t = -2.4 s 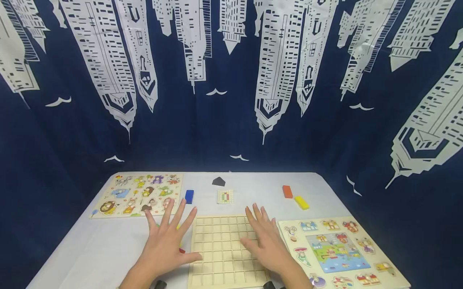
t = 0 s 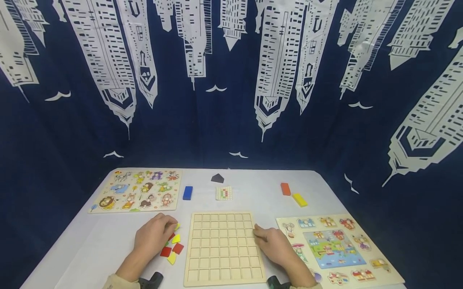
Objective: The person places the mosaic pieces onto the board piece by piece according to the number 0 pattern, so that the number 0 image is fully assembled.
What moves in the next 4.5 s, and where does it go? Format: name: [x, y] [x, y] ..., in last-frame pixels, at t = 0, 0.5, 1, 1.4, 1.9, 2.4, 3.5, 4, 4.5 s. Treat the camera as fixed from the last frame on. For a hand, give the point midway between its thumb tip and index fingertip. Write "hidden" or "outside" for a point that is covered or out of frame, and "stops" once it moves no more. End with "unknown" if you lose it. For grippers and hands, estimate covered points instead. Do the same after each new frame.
yellow mosaic piece: [177, 227] [195, 227] [208, 227] [214, 224] stops
left hand: [182, 226] [199, 224] [214, 221] [218, 222] [220, 224] [219, 225] [176, 236] [177, 235] [176, 233]

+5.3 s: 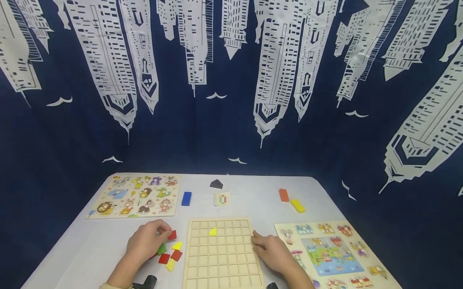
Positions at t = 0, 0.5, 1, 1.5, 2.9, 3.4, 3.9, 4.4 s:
red square mosaic piece: [172, 235] [174, 235] [200, 229] [221, 229] stops
left hand: [177, 234] [177, 234] [203, 226] [224, 226] [152, 242] [155, 244] [155, 240] [156, 234]

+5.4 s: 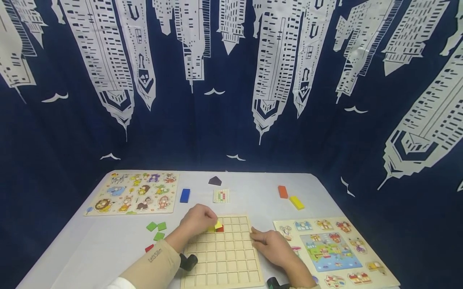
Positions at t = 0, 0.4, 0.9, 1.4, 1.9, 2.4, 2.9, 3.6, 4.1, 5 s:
yellow mosaic piece: [218, 225] [228, 226] stops
green square mosaic piece: [151, 226] [151, 226] [151, 226] [151, 226] [152, 226] [152, 225] [152, 224] [155, 223] [193, 225] [212, 236]
left hand: [221, 221] [231, 221] [234, 226] [201, 220] [154, 223] [155, 228] [154, 226] [155, 222] [196, 222] [215, 234]

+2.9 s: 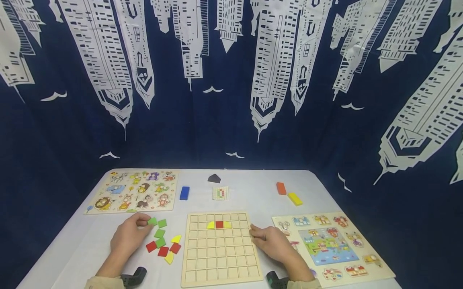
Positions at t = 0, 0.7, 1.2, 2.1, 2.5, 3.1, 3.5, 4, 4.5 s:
green square mosaic piece: [152, 222] [155, 220] [193, 222] [212, 232] stops
left hand: [154, 224] [156, 219] [196, 219] [215, 230] [215, 231] [159, 216] [162, 222] stops

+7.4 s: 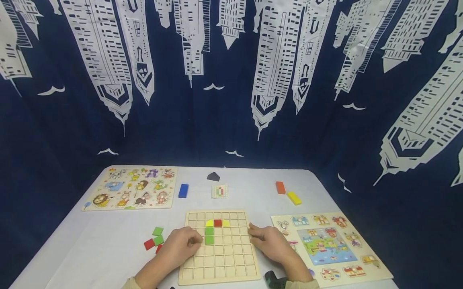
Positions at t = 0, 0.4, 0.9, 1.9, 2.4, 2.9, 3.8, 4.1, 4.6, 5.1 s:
green square mosaic piece: [158, 231] [159, 231] [161, 231] [165, 227] [194, 235] [210, 250] stops
left hand: [206, 245] [190, 231] [163, 235] [168, 228] [197, 233] [214, 248] [210, 246] [178, 222] [180, 235] [183, 237]

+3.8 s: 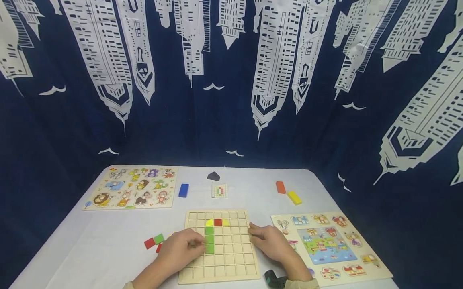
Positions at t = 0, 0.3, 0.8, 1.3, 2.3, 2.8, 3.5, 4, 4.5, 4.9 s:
yellow mosaic piece: [175, 236] [175, 236] [177, 236] [176, 234] [177, 236] [206, 252] [211, 259] stops
left hand: [210, 245] [178, 222] [180, 235] [183, 236] [184, 231] [210, 251] [216, 259] [216, 261] [215, 261] [183, 232]

